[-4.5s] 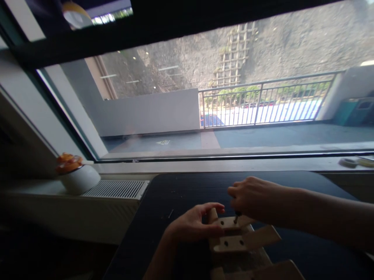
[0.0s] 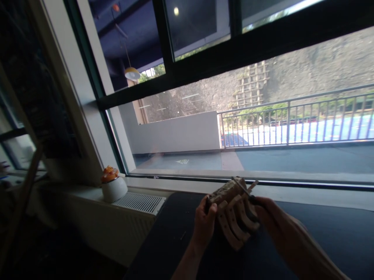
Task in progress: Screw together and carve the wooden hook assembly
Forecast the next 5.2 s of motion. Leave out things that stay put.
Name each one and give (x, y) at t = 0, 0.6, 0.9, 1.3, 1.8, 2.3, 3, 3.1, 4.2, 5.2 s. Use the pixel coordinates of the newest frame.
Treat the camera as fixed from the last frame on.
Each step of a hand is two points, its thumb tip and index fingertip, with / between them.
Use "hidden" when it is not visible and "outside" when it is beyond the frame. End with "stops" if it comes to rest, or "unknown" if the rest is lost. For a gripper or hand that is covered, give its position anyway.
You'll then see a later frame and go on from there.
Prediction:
black-handled screwdriver: (253, 200) (226, 229) (227, 228) (223, 236) (223, 238) (246, 241) (247, 231) (247, 231) (240, 232) (240, 238)
left hand: (215, 202)/(217, 196) (216, 202)/(218, 200) (218, 203)/(219, 200) (218, 202)/(220, 200) (217, 202)/(219, 201) (226, 227)/(223, 206) (222, 215)/(220, 211) (223, 215)/(220, 211) (225, 221)/(220, 210) (228, 227)/(224, 216)
right hand: (253, 213)/(246, 208) (226, 229)/(226, 217) (227, 228)/(227, 215) (231, 237)/(229, 235) (230, 238)/(230, 237) (251, 248)/(244, 239) (252, 242)/(243, 225) (253, 243)/(243, 226) (251, 243)/(237, 228) (243, 239)/(240, 246)

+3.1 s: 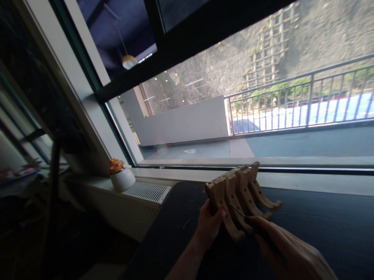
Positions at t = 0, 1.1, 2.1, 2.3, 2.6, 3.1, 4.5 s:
black-handled screwdriver: (255, 226) (246, 226) (246, 230) (253, 233) stops
left hand: (227, 206)/(224, 201) (230, 213)/(225, 201) (233, 219)/(228, 206) (235, 219)/(230, 206) stops
right hand: (261, 238)/(249, 220) (259, 239)/(243, 222) (249, 233)/(247, 238) (260, 237)/(251, 226) (262, 240)/(251, 233) (253, 233)/(249, 232) (268, 244)/(252, 230)

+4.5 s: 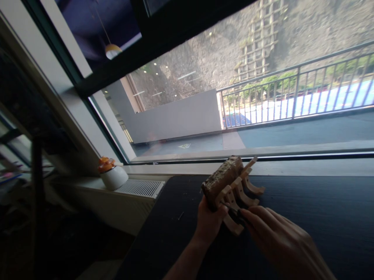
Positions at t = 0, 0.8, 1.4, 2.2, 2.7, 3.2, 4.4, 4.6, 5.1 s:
right hand: (255, 226)/(241, 215) (254, 227)/(240, 217) (247, 219)/(242, 217) (248, 222)/(246, 220) (256, 225)/(243, 216) (245, 221)/(245, 224) (250, 227)/(243, 217) (258, 226)/(245, 217) (247, 217)/(245, 229)

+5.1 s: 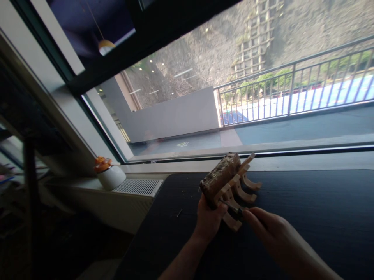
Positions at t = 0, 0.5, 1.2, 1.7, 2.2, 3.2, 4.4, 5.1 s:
wooden hook rack: (227, 187) (227, 187) (227, 187) (227, 186) (227, 187) (228, 187) (232, 196) (231, 191)
black-handled screwdriver: (238, 212) (237, 213) (243, 215) (242, 213) (239, 213) (242, 215) (278, 193) (276, 194)
left hand: (227, 203)/(220, 191) (228, 202)/(220, 191) (228, 202)/(219, 190) (226, 204)/(220, 192) (227, 203)/(219, 190) (227, 203)/(219, 189) (216, 197)/(216, 190) (213, 194)/(213, 186)
right hand: (244, 212)/(243, 223) (250, 223)/(238, 217) (247, 223)/(239, 208) (245, 214)/(240, 217) (252, 222)/(236, 210) (252, 221)/(239, 207) (267, 191)/(263, 190) (261, 200)/(269, 208)

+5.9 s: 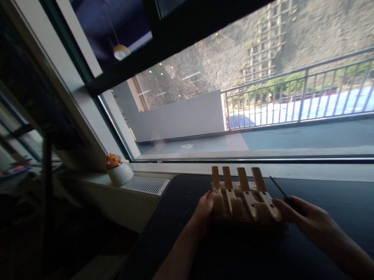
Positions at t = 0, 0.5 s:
black-handled screwdriver: (289, 201) (272, 206)
right hand: (273, 199)/(275, 210) (268, 213)/(264, 200)

